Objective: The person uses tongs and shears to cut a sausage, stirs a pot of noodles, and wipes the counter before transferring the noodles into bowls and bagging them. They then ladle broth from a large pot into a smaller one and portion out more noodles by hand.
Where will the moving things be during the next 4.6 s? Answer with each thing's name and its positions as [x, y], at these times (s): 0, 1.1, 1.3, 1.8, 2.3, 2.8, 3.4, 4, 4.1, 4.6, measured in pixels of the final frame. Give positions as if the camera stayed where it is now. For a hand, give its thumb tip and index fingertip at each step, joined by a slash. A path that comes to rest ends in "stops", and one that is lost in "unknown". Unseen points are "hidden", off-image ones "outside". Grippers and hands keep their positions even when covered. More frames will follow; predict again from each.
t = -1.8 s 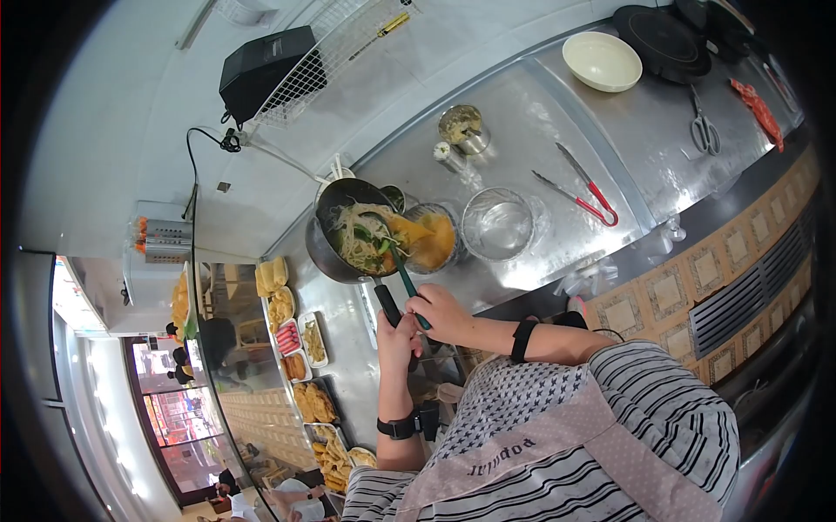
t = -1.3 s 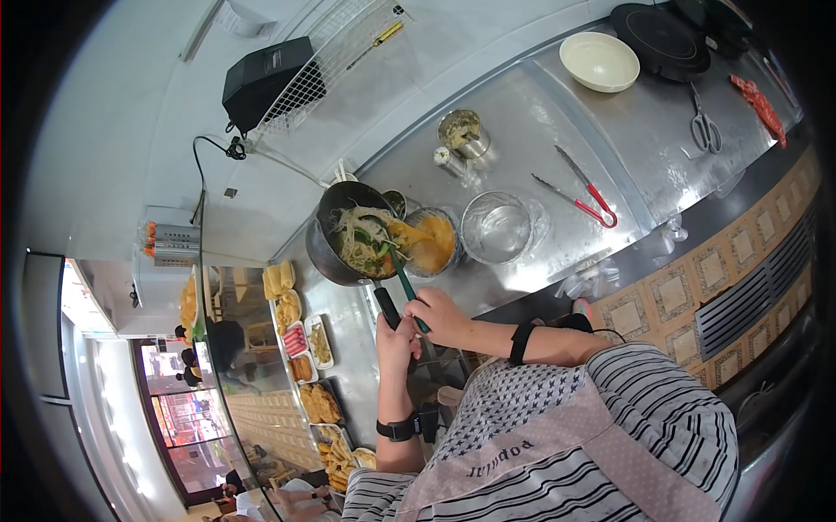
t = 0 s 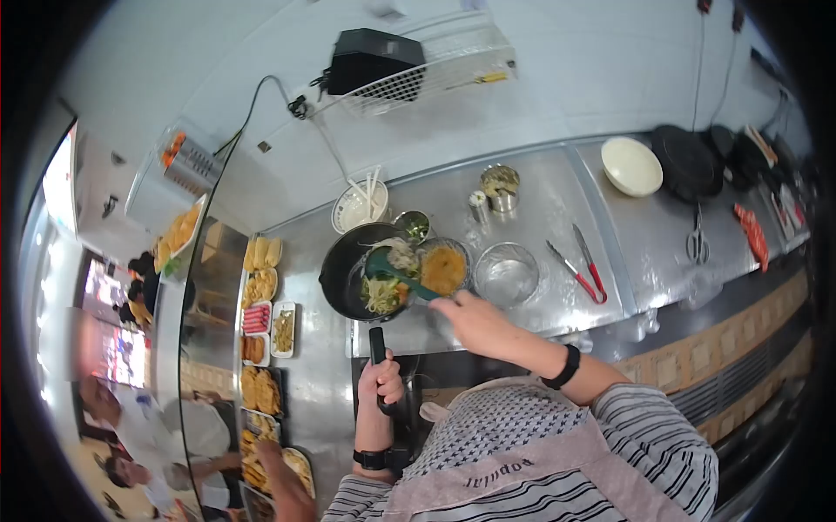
black saucepan: [367, 273] [496, 239] [491, 232] [473, 226] [477, 229] [472, 217] [479, 224] [565, 220] [606, 218] [675, 228]
green ladle: [406, 279] [547, 273] [541, 262] [500, 236] [512, 238] [498, 270] [533, 291] [564, 255] [609, 253] [695, 240]
left hand: [382, 361]/[388, 354] [465, 327]/[458, 313] [466, 323]/[459, 309] [457, 324]/[452, 318] [449, 330]/[444, 323] [453, 319]/[446, 315] [448, 316]/[440, 306] [525, 323]/[526, 326] [576, 319]/[577, 311] [563, 280]/[555, 274]
right hand: [449, 329]/[440, 311] [561, 307]/[563, 289] [554, 302]/[554, 281] [523, 285]/[526, 259] [532, 291]/[528, 264] [531, 320]/[526, 292] [553, 340]/[549, 309] [552, 310]/[535, 317] [577, 291]/[564, 297] [669, 273]/[668, 276]

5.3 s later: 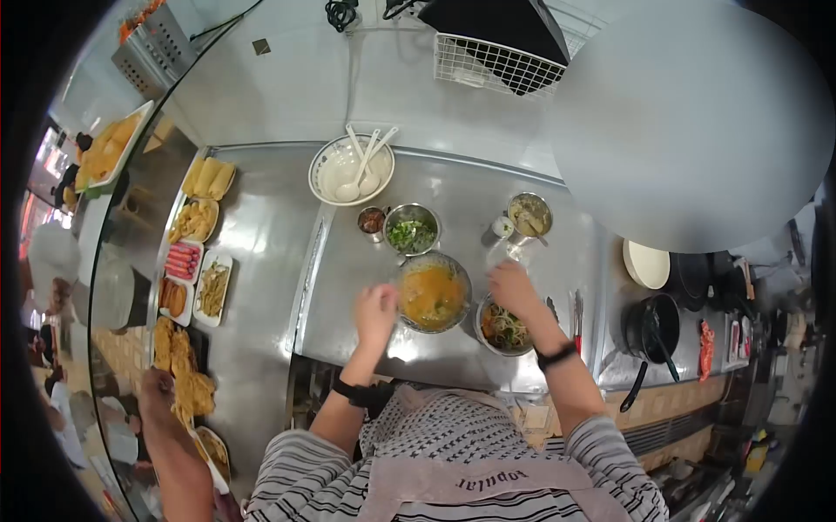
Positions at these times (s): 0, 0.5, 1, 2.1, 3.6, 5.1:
left hand: [395, 295]/[388, 288] [419, 305]/[409, 284] [404, 316]/[419, 272] [381, 331]/[379, 333] [372, 300]/[380, 295] [448, 344]/[442, 309]
right hand: [497, 282]/[495, 277] [479, 265]/[474, 267] [430, 312]/[436, 302] [506, 244]/[509, 231] [454, 286]/[449, 273] [509, 405]/[498, 408]

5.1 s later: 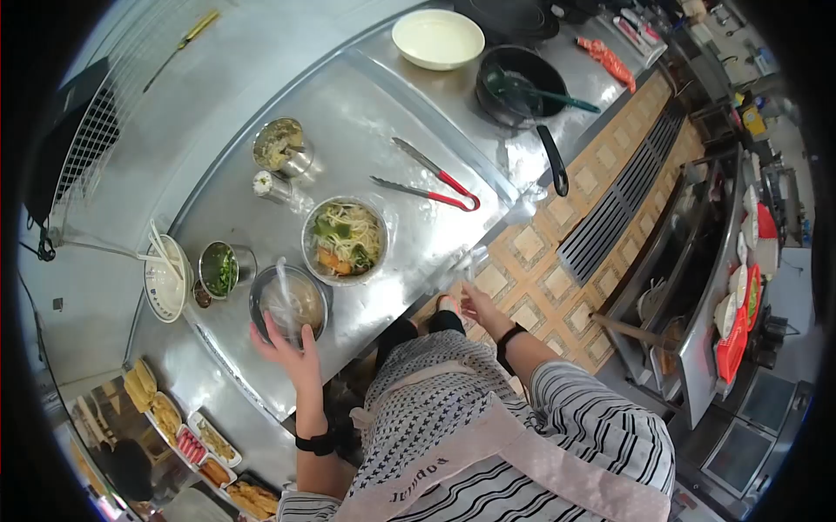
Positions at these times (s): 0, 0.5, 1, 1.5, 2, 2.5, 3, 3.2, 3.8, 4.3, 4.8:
clear bag for broth: [291, 304] [291, 304] [291, 304] [291, 304] [290, 304] [290, 305] [285, 396] [253, 394] [262, 355] [263, 364] [263, 364]
black takeaway bowl: [290, 305] [290, 305] [290, 305] [290, 305] [291, 304] [291, 303] [288, 394] [256, 391] [267, 349] stops
clear plastic lid: [290, 303] [290, 303] [290, 303] [290, 303] [289, 304] [287, 305] [284, 396] [251, 392] [264, 349] stops
clear plastic carrier bag: [460, 271] [499, 301] [518, 304] [362, 339] [217, 398] [218, 417] [241, 415] [230, 421] [263, 366] [248, 377] [215, 453]
left hand: [307, 327]/[267, 313] [335, 340]/[307, 322] [509, 332]/[495, 298] [336, 334]/[312, 325] [243, 404]/[191, 367] [218, 421]/[202, 409] [263, 405]/[233, 370] [308, 452]/[280, 415] [293, 375]/[292, 357] [308, 389]/[315, 377] [201, 447]/[199, 441]
right hand: [460, 285]/[457, 295] [540, 308]/[536, 311] [525, 266]/[519, 264] [408, 287]/[412, 290] [219, 361]/[207, 332] [311, 316]/[319, 314] [298, 385]/[303, 386] [285, 385]/[290, 390] [292, 351]/[294, 351] [273, 364]/[280, 353] [227, 357]/[201, 333]

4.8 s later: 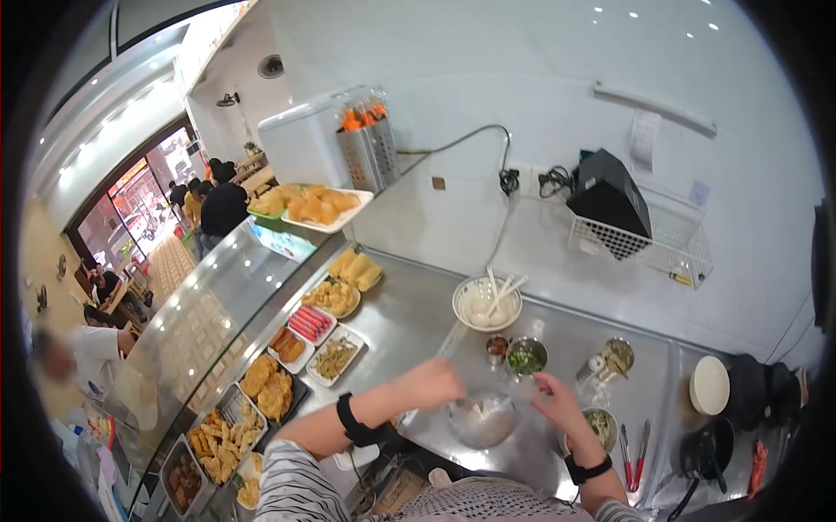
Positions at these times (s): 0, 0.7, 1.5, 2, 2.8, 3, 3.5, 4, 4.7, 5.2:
clear bag for noodles: [597, 431] [597, 431] [597, 431] [597, 431] [597, 431] [597, 431] [592, 433] [568, 431] [573, 454] [575, 447]
clear plastic carrier bag: [482, 415] [477, 398] [483, 414] [500, 412] [485, 418] stops
orange wrapped cutlery packet: hidden [407, 120] [462, 417] [491, 412] [472, 413] stops
left hand: [447, 391]/[452, 389] [413, 169]/[404, 128] [446, 436]/[454, 429] [483, 429]/[488, 423] [491, 414]/[503, 396] [563, 431]/[563, 421] [575, 413]/[571, 412] [595, 453]/[598, 435] [588, 441]/[590, 435] [548, 444]/[537, 443]
right hand: [531, 402]/[536, 377] [549, 374]/[562, 353] [483, 412]/[481, 403] [504, 411]/[508, 398] [548, 420]/[541, 416] [627, 409]/[625, 412] [616, 441]/[618, 441] [592, 446]/[599, 434] [597, 435]/[594, 436] [604, 441]/[604, 437]

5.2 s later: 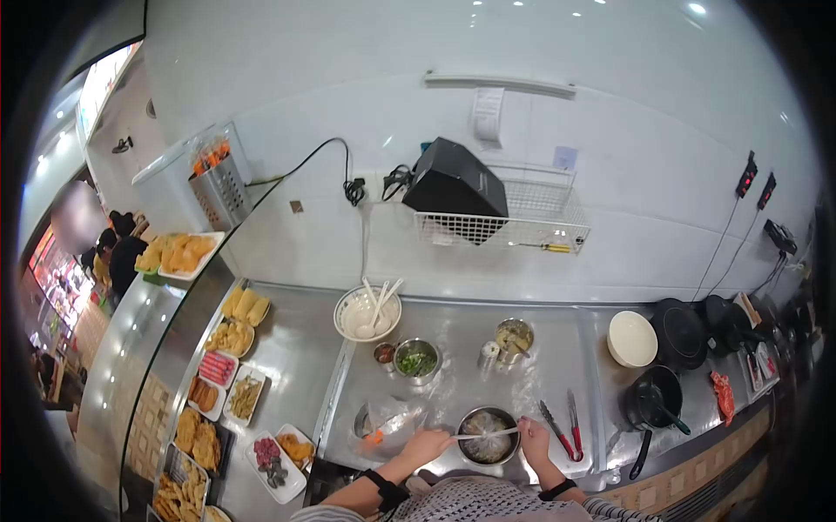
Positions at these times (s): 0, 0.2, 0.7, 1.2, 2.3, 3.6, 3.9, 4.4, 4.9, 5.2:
clear bag for noodles: [487, 436] [484, 442] [494, 442] [492, 436] [492, 436] [365, 431] [372, 424] stops
white paper order receipt: [489, 116] [489, 116] [489, 116] [489, 116] [489, 116] [489, 116] [489, 116] [483, 111] [334, 371] [365, 459]
left hand: [456, 440]/[446, 441] [486, 422]/[479, 423] [503, 432]/[503, 429] [504, 423]/[512, 423] [479, 445]/[480, 437] [334, 433]/[332, 429] [341, 429]/[338, 425] [339, 442]/[337, 433] [327, 440]/[332, 435] [328, 439]/[329, 436]
right hand: [518, 424]/[517, 420] [490, 452]/[489, 448] [504, 419]/[501, 419] [523, 412]/[519, 417] [502, 429]/[503, 425] [376, 420]/[374, 413] [394, 422]/[387, 412] [490, 119]/[498, 110] [366, 391]/[360, 384] [376, 454]/[377, 448]

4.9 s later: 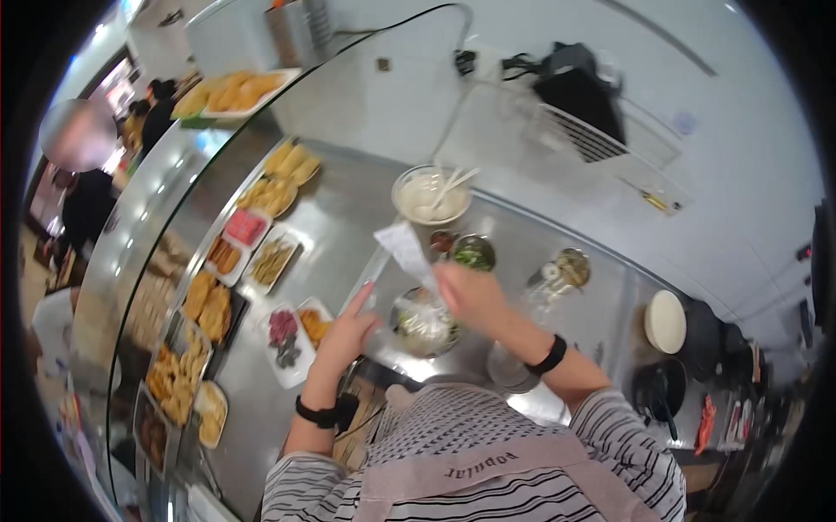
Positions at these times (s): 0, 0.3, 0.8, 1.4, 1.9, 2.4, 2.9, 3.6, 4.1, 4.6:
clear bag for noodles: [425, 321] [425, 321] [425, 321] [425, 321] [425, 321] [425, 321] [425, 321] [410, 336] [108, 162] hidden
black takeaway bowl: [425, 328] [425, 328] [425, 328] [425, 328] [425, 328] [425, 328] [425, 328] [410, 339] [117, 174] hidden
clear plastic carrier bag: [425, 322] [425, 322] [419, 315] [422, 334] [432, 345] [425, 339] [417, 335] [387, 322] [105, 161] hidden
white paper order receipt: [406, 252] [398, 357] [414, 348] [414, 348] [414, 348] [414, 348] [414, 348] [377, 359] hidden hidden
left hand: [367, 331]/[375, 325] [370, 330]/[372, 327] [392, 295]/[398, 281] [415, 319]/[408, 272] [427, 329]/[432, 315] [390, 332]/[395, 330] [392, 310]/[390, 320] [331, 267]/[317, 263] unknown
right hand: [443, 285]/[438, 274] [414, 355]/[415, 348] [454, 316]/[442, 310] [428, 340]/[432, 331] [431, 308]/[430, 317] [452, 309]/[447, 289] [439, 318]/[437, 301] [509, 322]/[501, 308] [563, 383]/[556, 375] [639, 447]/[635, 443]

